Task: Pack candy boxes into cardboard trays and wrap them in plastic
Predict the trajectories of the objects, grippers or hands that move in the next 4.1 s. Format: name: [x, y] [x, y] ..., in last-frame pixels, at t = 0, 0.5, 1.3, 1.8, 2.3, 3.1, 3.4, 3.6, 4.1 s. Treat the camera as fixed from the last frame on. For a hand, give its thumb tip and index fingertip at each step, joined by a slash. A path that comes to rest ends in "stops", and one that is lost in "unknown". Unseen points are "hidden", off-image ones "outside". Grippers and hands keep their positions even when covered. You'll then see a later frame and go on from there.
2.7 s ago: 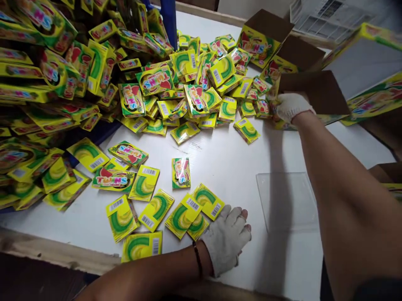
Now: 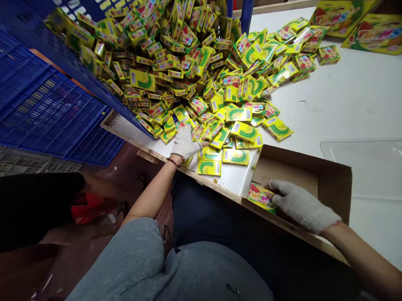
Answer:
yellow-green candy box: [190, 159] [257, 157] [276, 178] [268, 175] stops
yellow-green candy box: hidden hidden [271, 150] [272, 152] [274, 152] [304, 156] [294, 151] [274, 156] [264, 162]
left hand: [202, 142]/[194, 130] [233, 166]/[248, 163] [262, 149]/[257, 147] [268, 148]/[259, 149] [270, 152]/[258, 154] [295, 164]/[286, 163] [273, 160]/[274, 150] [264, 156]/[267, 141] [243, 162]/[244, 153]
right hand: [273, 193]/[267, 194] [274, 159]/[269, 151] [288, 193]/[274, 174] [272, 189]/[269, 174] [275, 180]/[265, 182] [298, 160]/[308, 151] [302, 161]/[300, 149] [286, 157]/[278, 153] [272, 169]/[264, 168]

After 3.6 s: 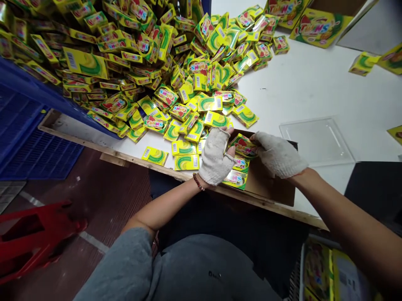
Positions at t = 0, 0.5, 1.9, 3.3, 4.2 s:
yellow-green candy box: [244, 145] [236, 152] [239, 153] hidden hidden
yellow-green candy box: [208, 148] [210, 148] [232, 182] stops
yellow-green candy box: hidden hidden [209, 161] [246, 160] hidden
left hand: [235, 147]/[236, 133] [218, 155]/[217, 146] [206, 158]/[207, 153] [218, 138]/[212, 145] [205, 159]/[201, 151]
right hand: [254, 145]/[247, 142] [243, 157]/[237, 158] [248, 155]/[242, 153] [253, 153]/[246, 151] unknown

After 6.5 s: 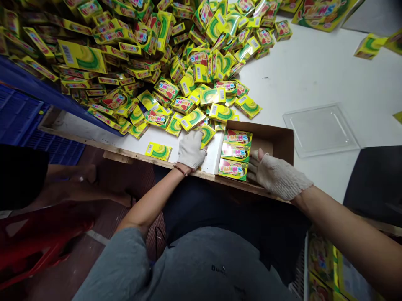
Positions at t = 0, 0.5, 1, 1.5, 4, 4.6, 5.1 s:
yellow-green candy box: [205, 134] [272, 141] [276, 165] [265, 176] [259, 175] stops
yellow-green candy box: [222, 113] [222, 113] [222, 113] [222, 113] [223, 110] [275, 134] [269, 140]
left hand: [206, 147]/[202, 131] [262, 155]/[262, 129] [251, 151]/[262, 146] [247, 176]/[235, 176] [212, 111]/[219, 108] [252, 168]/[246, 159] [254, 164]/[254, 155]
right hand: [250, 147]/[244, 154] [266, 148]/[264, 139] [275, 167]/[272, 162] [264, 172]/[263, 172] [256, 157]/[254, 158] [277, 130]/[274, 132] [278, 126]/[272, 128]

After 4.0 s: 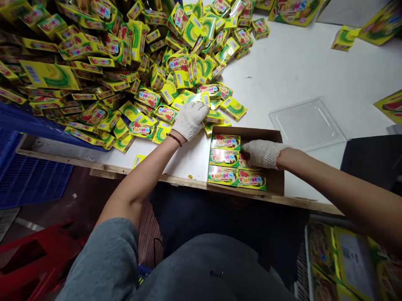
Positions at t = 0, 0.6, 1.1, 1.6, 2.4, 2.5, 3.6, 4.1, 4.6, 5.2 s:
yellow-green candy box: [210, 115] [262, 138] [257, 144] hidden hidden hidden [254, 146] stops
yellow-green candy box: hidden hidden hidden hidden hidden hidden [222, 104] [242, 145] [260, 181] [254, 179]
yellow-green candy box: hidden hidden hidden hidden hidden hidden hidden [197, 128] [200, 130] [204, 114]
left hand: [199, 117]/[206, 113] [243, 174]/[237, 164] [245, 169]/[245, 159] [253, 160]/[262, 147] [255, 169]/[260, 152] [256, 173]/[261, 152] [221, 120]/[218, 91] unknown
right hand: [247, 160]/[246, 161] [264, 132]/[263, 134] [265, 129]/[260, 130] [274, 133]/[266, 136] [272, 133]/[262, 136] [274, 134]/[264, 137] [273, 119]/[264, 109] unknown

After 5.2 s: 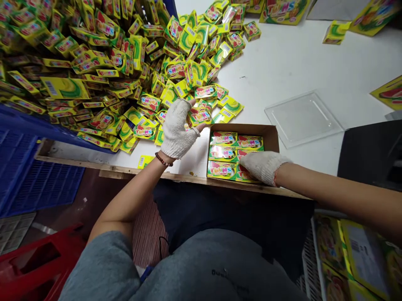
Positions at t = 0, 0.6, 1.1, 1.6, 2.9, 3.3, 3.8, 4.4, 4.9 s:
yellow-green candy box: [200, 115] [250, 153] [253, 156] stops
yellow-green candy box: [202, 112] [202, 112] [204, 111] [223, 105] [255, 141] [253, 142] [250, 143] [250, 143] hidden
yellow-green candy box: [183, 131] [183, 131] [183, 131] [183, 131] [183, 131] [183, 131] [190, 129] [225, 171] [220, 172]
yellow-green candy box: hidden hidden hidden hidden hidden [166, 121] [166, 121] [159, 127] [191, 125]
left hand: [208, 125]/[199, 103] [247, 163]/[249, 129] [202, 124]/[199, 111] [240, 117]/[221, 99] [255, 154]/[261, 145] [261, 154]/[260, 153] [190, 138]/[189, 124] [181, 131]/[173, 121] [188, 135]/[186, 110]
right hand: [248, 174]/[247, 174] [252, 148]/[247, 152] [248, 155]/[247, 153] unknown

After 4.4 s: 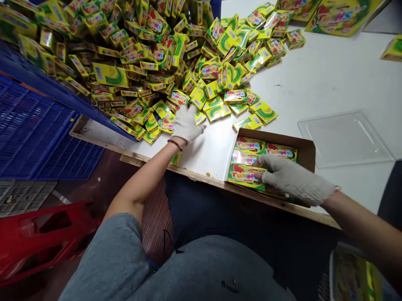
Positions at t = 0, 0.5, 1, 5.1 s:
yellow-green candy box: [187, 120] [223, 122] [247, 158] [242, 155]
left hand: [205, 128]/[199, 116] [214, 132]/[218, 107] [178, 136]/[183, 123] [256, 187]/[246, 179]
right hand: [254, 174]/[254, 175] [261, 144]/[257, 136] [257, 157]/[254, 155] [268, 179]/[267, 178]

